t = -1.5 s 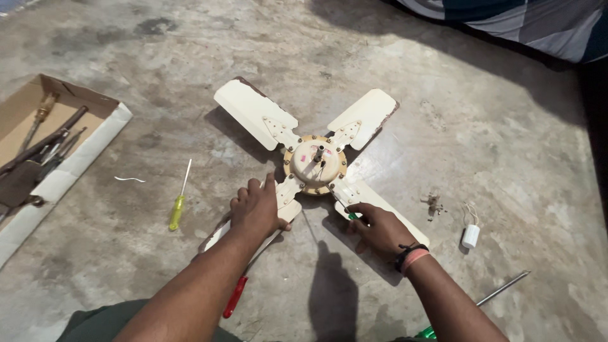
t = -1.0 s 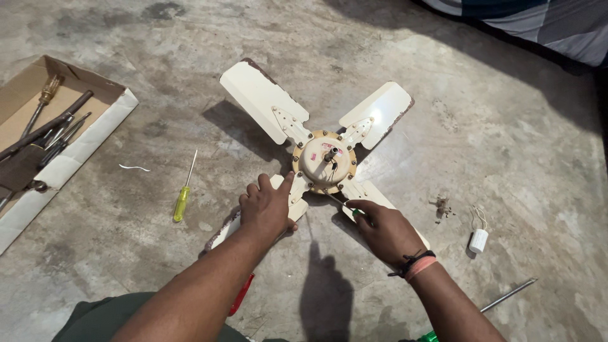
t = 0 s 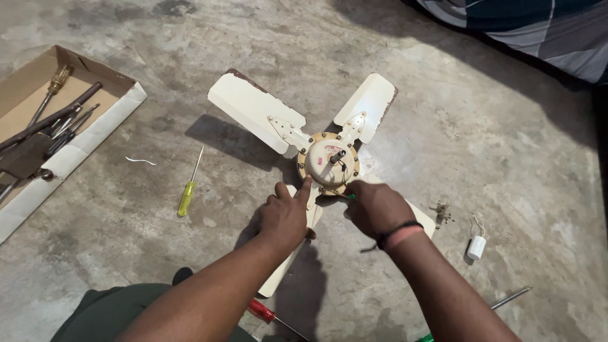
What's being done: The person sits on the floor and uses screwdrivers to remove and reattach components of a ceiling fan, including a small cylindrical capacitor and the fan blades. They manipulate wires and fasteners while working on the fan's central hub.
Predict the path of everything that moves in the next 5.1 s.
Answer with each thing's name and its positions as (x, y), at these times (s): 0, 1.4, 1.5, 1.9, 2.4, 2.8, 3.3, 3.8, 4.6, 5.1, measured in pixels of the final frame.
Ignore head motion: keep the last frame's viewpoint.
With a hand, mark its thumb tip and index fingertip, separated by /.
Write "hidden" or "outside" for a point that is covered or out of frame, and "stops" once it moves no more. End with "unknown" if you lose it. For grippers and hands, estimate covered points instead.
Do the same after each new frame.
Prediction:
small green screwdriver: (351, 197) hidden hidden (342, 191) (344, 196) (367, 196) (361, 195) (359, 207) (352, 196) (344, 200)
right hand: (348, 207)/(348, 197) (342, 193)/(342, 193) (341, 193)/(337, 187) (343, 189)/(347, 195) (349, 200)/(344, 203) (370, 201)/(362, 196) (364, 202)/(362, 195) (364, 198)/(357, 187) (350, 208)/(351, 192) (345, 209)/(342, 198)

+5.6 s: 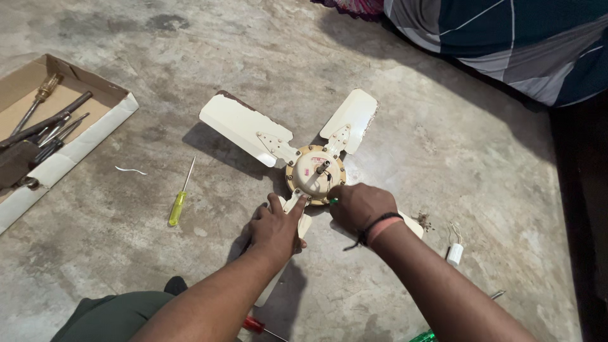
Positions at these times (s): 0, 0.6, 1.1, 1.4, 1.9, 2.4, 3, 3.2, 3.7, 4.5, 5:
small green screwdriver: (333, 200) (335, 193) (337, 187) (339, 184) (332, 212) (263, 196) (198, 208) (203, 191) (185, 176) (170, 176) (170, 176)
translucent yellow-green screwdriver: (181, 194) (181, 194) (181, 194) (181, 194) (181, 194) (189, 184) (196, 174) (191, 173) (166, 161) (155, 171) (155, 171)
left hand: (303, 248)/(303, 196) (303, 245)/(304, 196) (302, 246)/(303, 195) (304, 247)/(300, 196) (306, 241)/(296, 192) (236, 161)/(246, 167) (212, 185)/(210, 177) (201, 185)/(190, 183) (157, 167)/(153, 163) (208, 181)/(210, 169) (263, 272)/(264, 264)
right hand: (336, 210)/(333, 203) (327, 200)/(329, 194) (334, 214)/(327, 199) (345, 196)/(340, 185) (338, 206)/(330, 187) (266, 179)/(261, 167) (198, 193)/(199, 184) (194, 199)/(201, 187) (178, 183)/(192, 171) (216, 193)/(220, 170) (260, 291)/(268, 267)

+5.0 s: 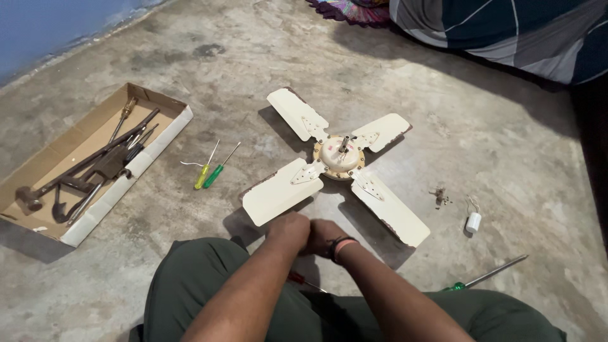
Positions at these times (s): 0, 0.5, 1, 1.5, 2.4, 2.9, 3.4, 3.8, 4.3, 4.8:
red screwdriver: (302, 280) (312, 244) (324, 197) (320, 181) (280, 161) (232, 165) stops
left hand: (299, 237)/(299, 231) (304, 239)/(306, 231) (319, 174)/(328, 176) (321, 172)/(322, 170) (283, 154)/(284, 151) (233, 165)/(233, 166) (233, 164)/(230, 170) (263, 165)/(259, 160) (301, 202)/(308, 180) (297, 207)/(308, 188)
right hand: (298, 253)/(303, 235) (308, 241)/(311, 238) (327, 195)/(322, 191) (324, 193)/(326, 182) (279, 175)/(279, 169) (228, 176)/(243, 164) (234, 177)/(240, 175) (263, 171)/(267, 157) (351, 207)/(359, 196) (384, 215)/(391, 203)

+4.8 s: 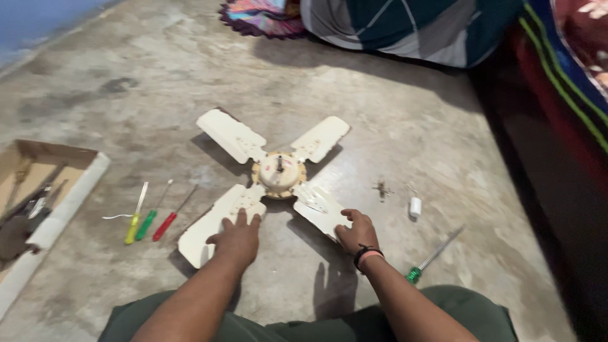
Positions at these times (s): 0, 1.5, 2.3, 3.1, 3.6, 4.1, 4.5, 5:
tool with brown block handle and long thin shaft: outside outside (21, 224) (21, 228) (108, 204) (98, 218) (103, 218) (147, 158)
black screwdriver: (36, 213) (36, 213) (36, 213) (36, 213) (36, 213) (56, 205) (39, 203) (130, 173)
left hand: (249, 240)/(257, 216) (122, 252)/(106, 225) (26, 237)/(7, 225) (23, 243)/(5, 236) (78, 214)/(77, 211) (36, 213)/(43, 217) (41, 211)/(37, 201) (134, 187)/(130, 175)
right hand: (338, 226)/(343, 211) (125, 237)/(122, 217) (55, 244)/(36, 221) (77, 242)/(75, 215) (100, 202)/(114, 191) (93, 214)/(100, 201) (102, 214)/(106, 199) (127, 160)/(140, 147)

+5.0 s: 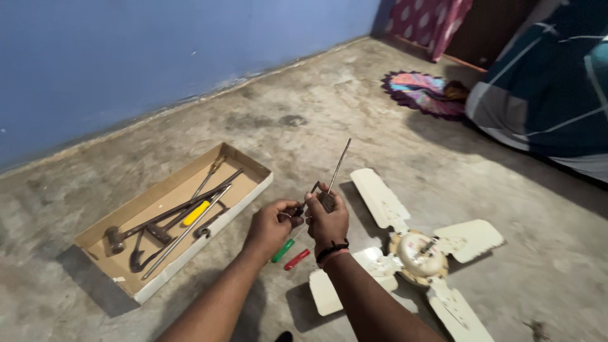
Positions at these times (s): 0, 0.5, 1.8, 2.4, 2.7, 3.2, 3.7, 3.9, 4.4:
tool with brown block handle and long thin shaft: (326, 200) (436, 240) (420, 267) (412, 267) (411, 267) (368, 265) (335, 221) (323, 226) (291, 241)
black screwdriver: (303, 205) (387, 245) (397, 245) (389, 248) (386, 243) (361, 232) (331, 218) (330, 218) (376, 247)
left hand: (300, 219)/(301, 206) (379, 246)/(390, 233) (393, 245)/(398, 250) (383, 249)/(384, 248) (380, 246)/(384, 245) (363, 233)/(365, 232) (334, 222)/(333, 217) (335, 221)/(334, 217) (376, 242)/(378, 237)
right hand: (309, 196)/(319, 187) (399, 225)/(409, 212) (409, 240)/(412, 229) (411, 238)/(403, 239) (413, 237)/(400, 236) (367, 253)/(370, 235) (314, 247)/(313, 245) (318, 242)/(315, 241) (385, 236)/(379, 231)

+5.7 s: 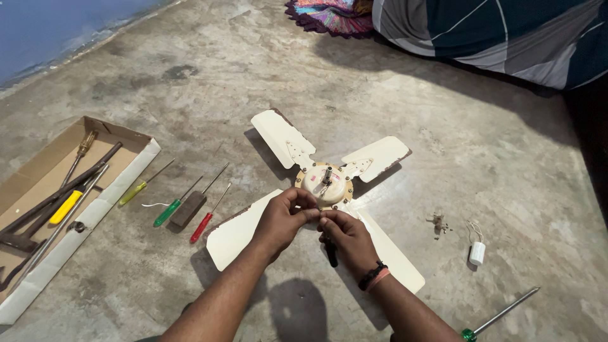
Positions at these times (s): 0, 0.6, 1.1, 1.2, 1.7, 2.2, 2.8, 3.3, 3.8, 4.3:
black screwdriver: (327, 237) hidden hidden hidden (347, 237) (362, 233) (358, 233) (341, 228) (338, 223) (337, 224)
left hand: (315, 212)/(314, 204) (280, 245)/(263, 200) (277, 249)/(266, 203) (280, 252)/(266, 202) (291, 254)/(265, 207) (294, 250)/(271, 219) (305, 258)/(280, 230) (305, 249)/(279, 220) (307, 243)/(295, 226) (308, 244)/(294, 224)
right hand: (325, 221)/(317, 220) (327, 248)/(326, 249) (324, 248)/(326, 254) (326, 252)/(328, 257) (354, 245)/(344, 237) (362, 210)/(353, 199) (350, 225)/(344, 210) (339, 235)/(333, 223) (339, 230)/(336, 217) (339, 228)/(334, 221)

